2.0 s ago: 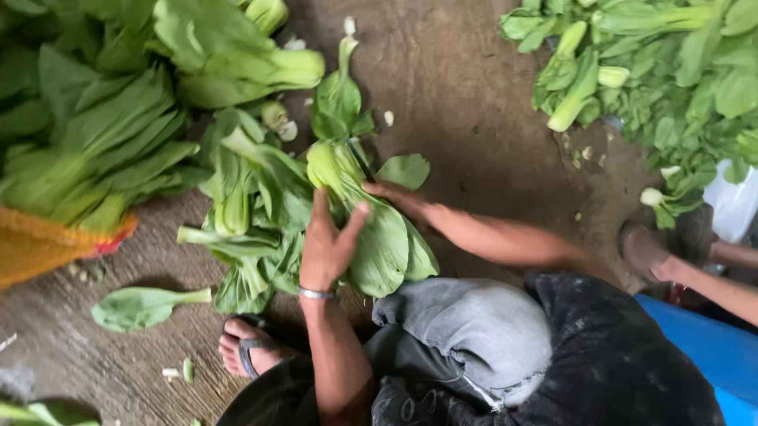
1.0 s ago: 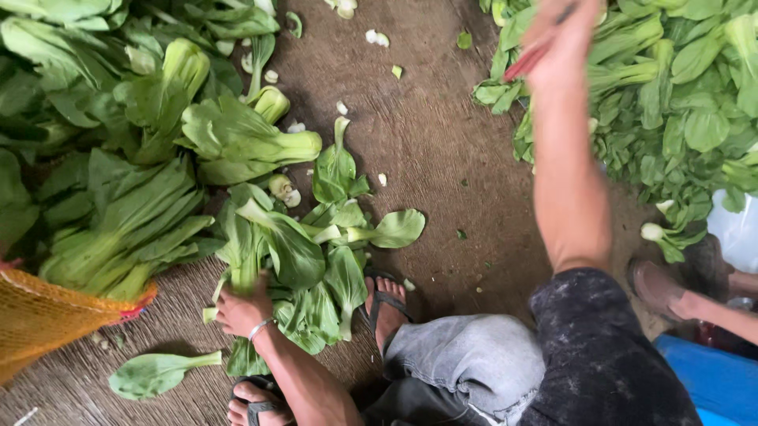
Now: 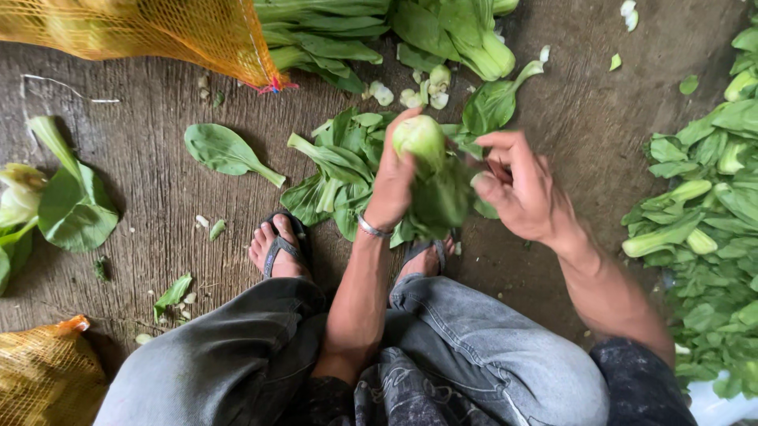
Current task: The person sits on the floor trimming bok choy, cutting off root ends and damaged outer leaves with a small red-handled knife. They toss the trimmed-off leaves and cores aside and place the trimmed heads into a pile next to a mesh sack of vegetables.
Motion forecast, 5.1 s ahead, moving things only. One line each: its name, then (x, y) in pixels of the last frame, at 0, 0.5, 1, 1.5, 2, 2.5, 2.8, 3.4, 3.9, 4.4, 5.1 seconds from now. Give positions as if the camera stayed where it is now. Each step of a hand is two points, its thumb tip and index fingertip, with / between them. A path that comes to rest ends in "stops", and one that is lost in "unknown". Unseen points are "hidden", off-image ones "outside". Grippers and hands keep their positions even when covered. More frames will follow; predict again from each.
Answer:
small red-handled knife: (493, 168) (464, 171) (464, 192) (471, 194) (520, 133) (507, 189) (505, 169) hidden hidden (537, 73) (520, 148)
bok choy head: (429, 166) (434, 153) (440, 169) (446, 179) (455, 199) (455, 187) (437, 169) (637, 236) hidden hidden hidden
bok choy head: (462, 33) (462, 33) (462, 33) (462, 33) (462, 33) (462, 33) (462, 33) (462, 33) (462, 33) (462, 33) (443, 151)
left hand: (414, 153)/(418, 109) (453, 175)/(427, 123) (454, 198)/(443, 151) (463, 215)/(452, 159) (465, 235)/(461, 176) (466, 223)/(459, 163) (454, 212)/(425, 143) (420, 183)/(412, 146) (247, 169)/(221, 181) (360, 179)/(348, 176) (455, 206)/(438, 131)
right hand: (483, 181)/(489, 146) (474, 186)/(491, 158) (471, 197)/(490, 177) (481, 200)/(497, 178) (525, 138)/(539, 132) (466, 202)/(478, 164) (461, 190)/(471, 153) (674, 221)/(680, 213) (576, 162)/(578, 153) (510, 88)/(528, 79) (477, 168)/(494, 132)

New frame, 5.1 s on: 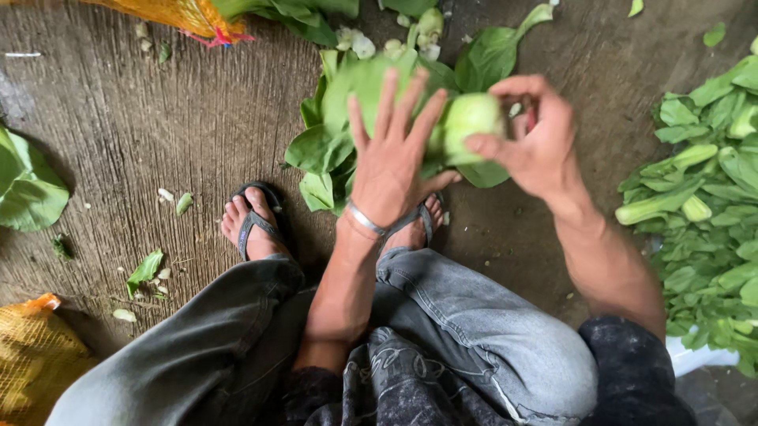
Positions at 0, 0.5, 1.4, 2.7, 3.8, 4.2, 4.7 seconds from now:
small red-handled knife: (527, 116) (483, 167) (456, 179) (448, 186) (534, 114) (485, 153) (458, 222)
bok choy head: (436, 121) (422, 146) (425, 150) (424, 148) (455, 151) (450, 146) (441, 199)
left hand: (448, 182)/(431, 95) (455, 196)/(427, 121) (445, 153)/(403, 116) (441, 155)/(398, 118) (475, 185)/(446, 121) (462, 173)/(429, 120) (410, 169)/(388, 105)
right hand: (475, 140)/(497, 93) (482, 178)/(503, 143) (444, 192)/(477, 168) (436, 198)/(468, 175) (499, 132)/(491, 109) (441, 182)/(461, 122) (490, 156)/(482, 157)

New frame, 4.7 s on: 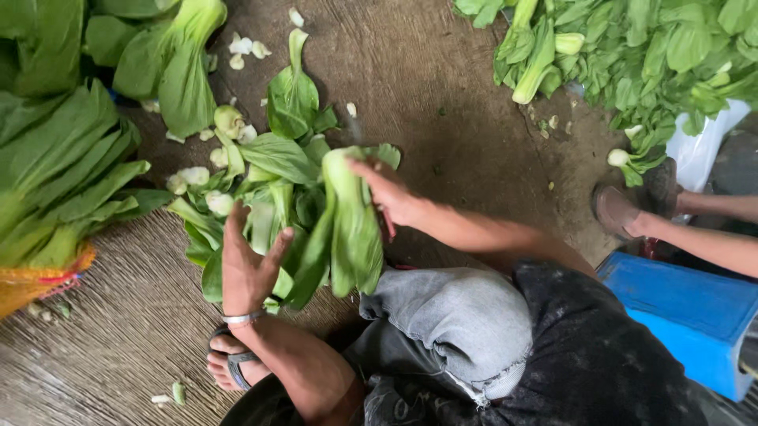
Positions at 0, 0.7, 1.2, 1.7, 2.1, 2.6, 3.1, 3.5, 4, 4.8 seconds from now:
small red-handled knife: (386, 219) (292, 99) outside (271, 60) (308, 127) (281, 211) (285, 219) (287, 210) (295, 109) (301, 172)
bok choy head: (184, 62) (184, 62) (185, 53) (218, 137) (264, 200) (252, 203) (264, 207) (269, 209) (284, 219) (286, 192)
left hand: (288, 229)/(234, 201) (265, 213)/(218, 204) (248, 230)/(206, 228) (283, 204)/(203, 186) (303, 200)/(243, 185) (290, 206)/(234, 195) (298, 208)/(242, 200) (301, 213)/(247, 202) (316, 219)/(263, 202) (311, 215)/(255, 191)
right hand: (359, 156)/(361, 158) (397, 40)/(387, 37) (228, 31)/outside (259, 111)/(229, 33) (284, 152)/(274, 128) (285, 225)/(283, 192) (292, 229)/(287, 201) (293, 224)/(291, 192) (291, 130)/(301, 103) (301, 216)/(276, 164)

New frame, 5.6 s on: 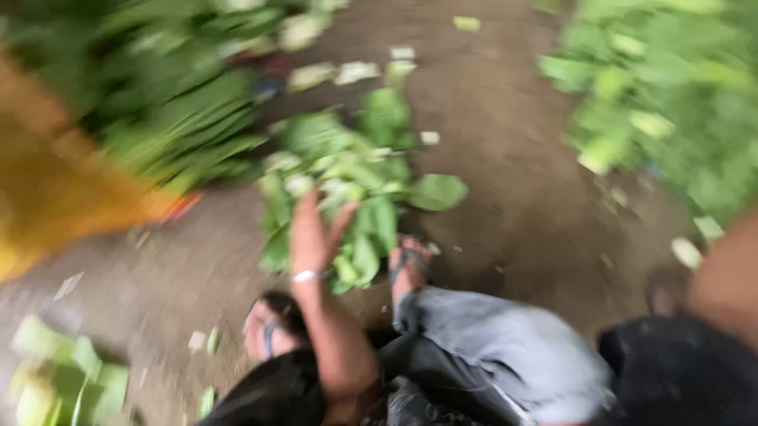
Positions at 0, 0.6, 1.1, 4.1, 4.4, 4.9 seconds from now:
left hand: (354, 206)/(317, 182) (262, 294)/(267, 282) (264, 418)/(244, 416) (136, 224)/(126, 215) (206, 129)/(199, 107) (126, 136)/(111, 101)
right hand: (756, 77)/(754, 78) (357, 274)/(358, 280) (329, 241)/(318, 235) unknown

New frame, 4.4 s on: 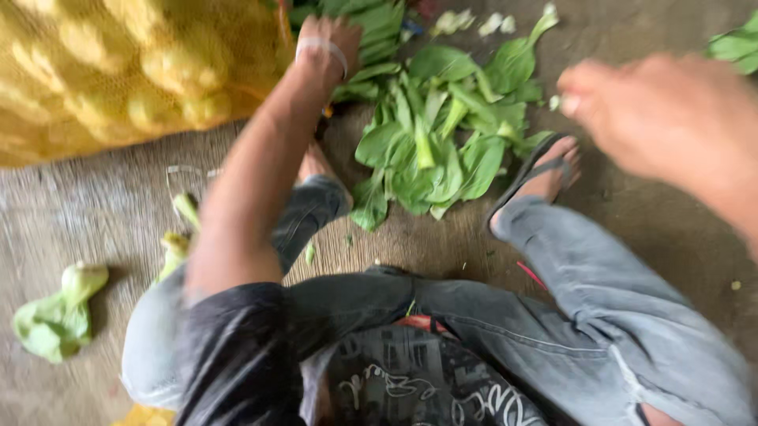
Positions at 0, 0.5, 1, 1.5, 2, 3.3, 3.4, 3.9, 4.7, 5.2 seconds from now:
small red-handled knife: hidden hidden (571, 56) outside (569, 0) (565, 14) (559, 11) (578, 34) (511, 74) (509, 75)
large bok choy head: (361, 35) (347, 37) (366, 23) outside outside (527, 58) (528, 53) outside outside outside
left hand: (354, 56)/(353, 36) (287, 57)/(283, 25) (313, 86)/(299, 27) outside (498, 37)/outside (448, 48)/(477, 50) (469, 77)/(476, 51) (492, 133)/(485, 2) (496, 103)/outside (501, 92)/outside
right hand: (569, 107)/(572, 96) (547, 111)/(539, 101) (581, 72)/(568, 61) outside (524, 38)/outside (568, 24)/(564, 19) (574, 23)/(566, 26) (529, 98)/(534, 46) (522, 89)/(559, 52) (513, 87)/(556, 59)

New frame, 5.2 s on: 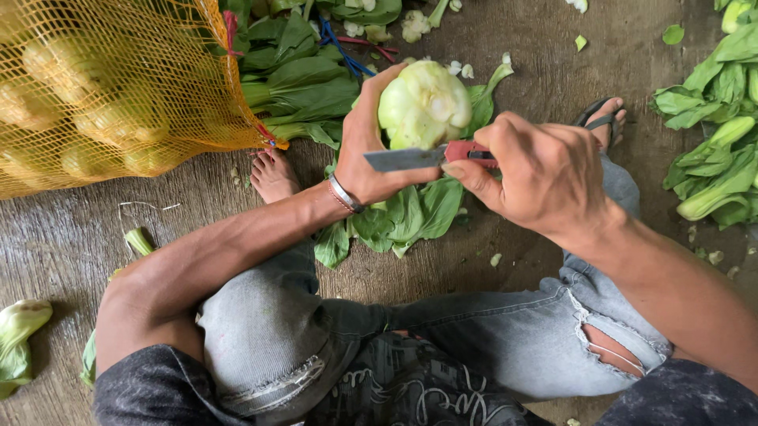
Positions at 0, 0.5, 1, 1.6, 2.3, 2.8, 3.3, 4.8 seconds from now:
small red-handled knife: (445, 154) (446, 133) (477, 152) (460, 142) (443, 158) (447, 147) (442, 129) (477, 137)
large bok choy head: (424, 109) (418, 104) (425, 115) (423, 116) (422, 114) (417, 113) (408, 106) (432, 156)
left hand: (443, 162)/(402, 65) (440, 159)/(397, 62) (447, 172)/(403, 76) (444, 163)/(402, 80) (440, 165)/(401, 80) (437, 160)/(392, 87) (431, 150)/(381, 81) (423, 171)/(419, 100)
right hand: (449, 168)/(490, 141) (462, 133)/(501, 117) (497, 163)/(528, 146) (469, 150)/(499, 135) (451, 165)/(486, 149) (451, 159)/(488, 146) (449, 139)/(490, 132) (433, 198)/(453, 115)

